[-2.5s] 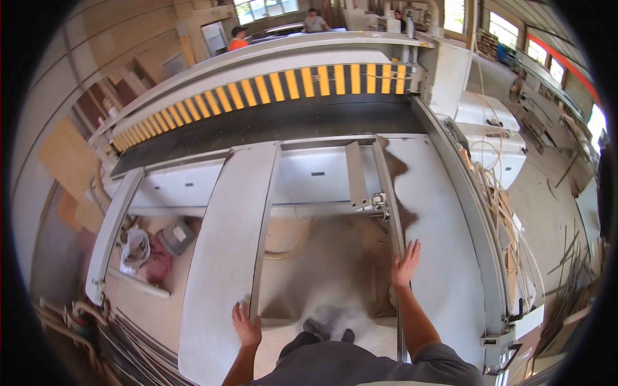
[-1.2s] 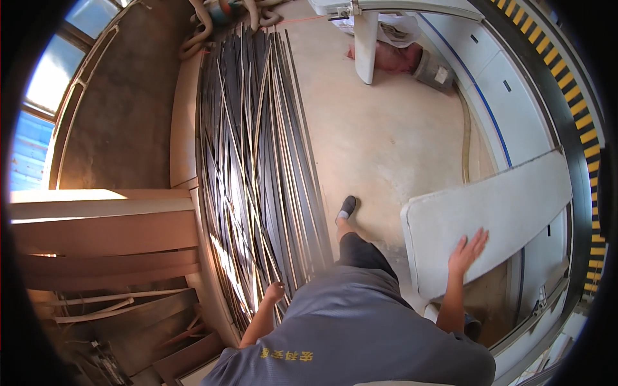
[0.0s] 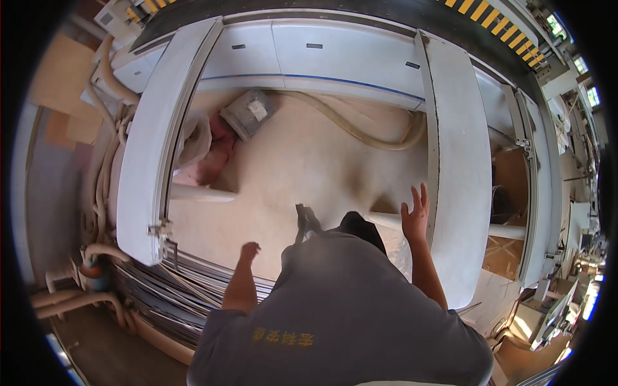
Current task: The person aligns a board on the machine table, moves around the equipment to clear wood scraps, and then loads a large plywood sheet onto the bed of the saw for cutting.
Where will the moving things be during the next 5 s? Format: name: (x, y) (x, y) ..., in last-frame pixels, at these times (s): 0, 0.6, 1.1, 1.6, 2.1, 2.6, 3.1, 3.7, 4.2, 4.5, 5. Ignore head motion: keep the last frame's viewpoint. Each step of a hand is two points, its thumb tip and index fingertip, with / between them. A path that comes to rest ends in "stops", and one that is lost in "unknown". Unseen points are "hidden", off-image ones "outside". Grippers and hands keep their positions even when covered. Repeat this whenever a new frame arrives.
left hand: (257, 243)/(258, 242) (269, 180)/(274, 181) (265, 87)/(257, 81) (269, 18)/(258, 14) (274, 18)/(259, 21) (272, 20)/(259, 21) (262, 25)/(252, 36) stops
right hand: (406, 204)/(414, 188) (422, 106)/(432, 94) (434, 93)/(447, 91) (437, 95)/(451, 98) (449, 83)/(461, 91) (449, 85)/(462, 92) unknown

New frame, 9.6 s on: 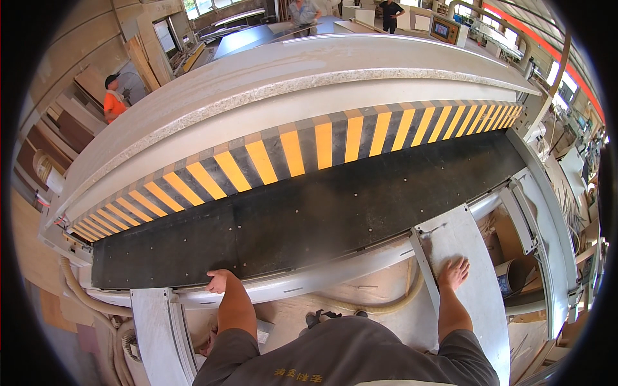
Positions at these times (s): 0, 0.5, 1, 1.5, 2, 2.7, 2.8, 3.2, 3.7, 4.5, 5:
left hand: (208, 273)/(206, 290) (206, 273)/(207, 290) (204, 273)/(206, 290) (204, 273)/(206, 290) (204, 272)/(206, 290) (202, 271)/(206, 288) (200, 272)/(205, 289) (206, 271)/(199, 281) (310, 240)/(298, 225) (343, 228)/(339, 213) (350, 234)/(349, 218)

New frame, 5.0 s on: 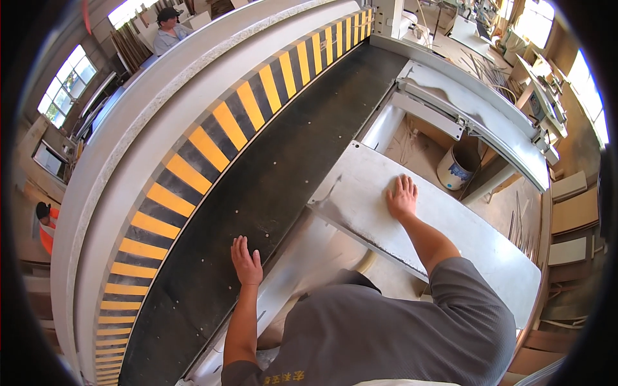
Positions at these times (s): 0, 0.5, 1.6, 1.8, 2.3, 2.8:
left hand: (256, 250)/(245, 237) (269, 254)/(259, 240) (270, 255)/(260, 242) unknown

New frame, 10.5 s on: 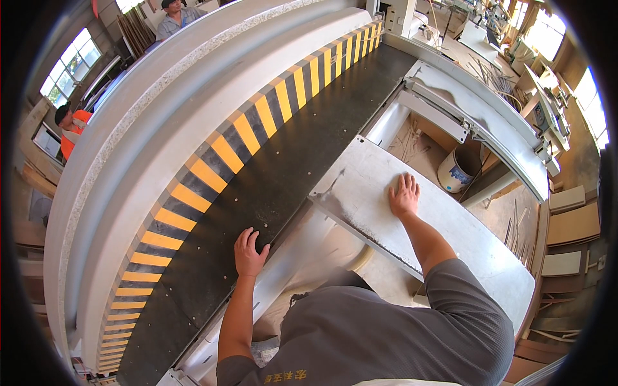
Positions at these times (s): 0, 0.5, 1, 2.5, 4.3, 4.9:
large dark plywood sheet with TRX print: hidden hidden hidden hidden (271, 224) (309, 222)

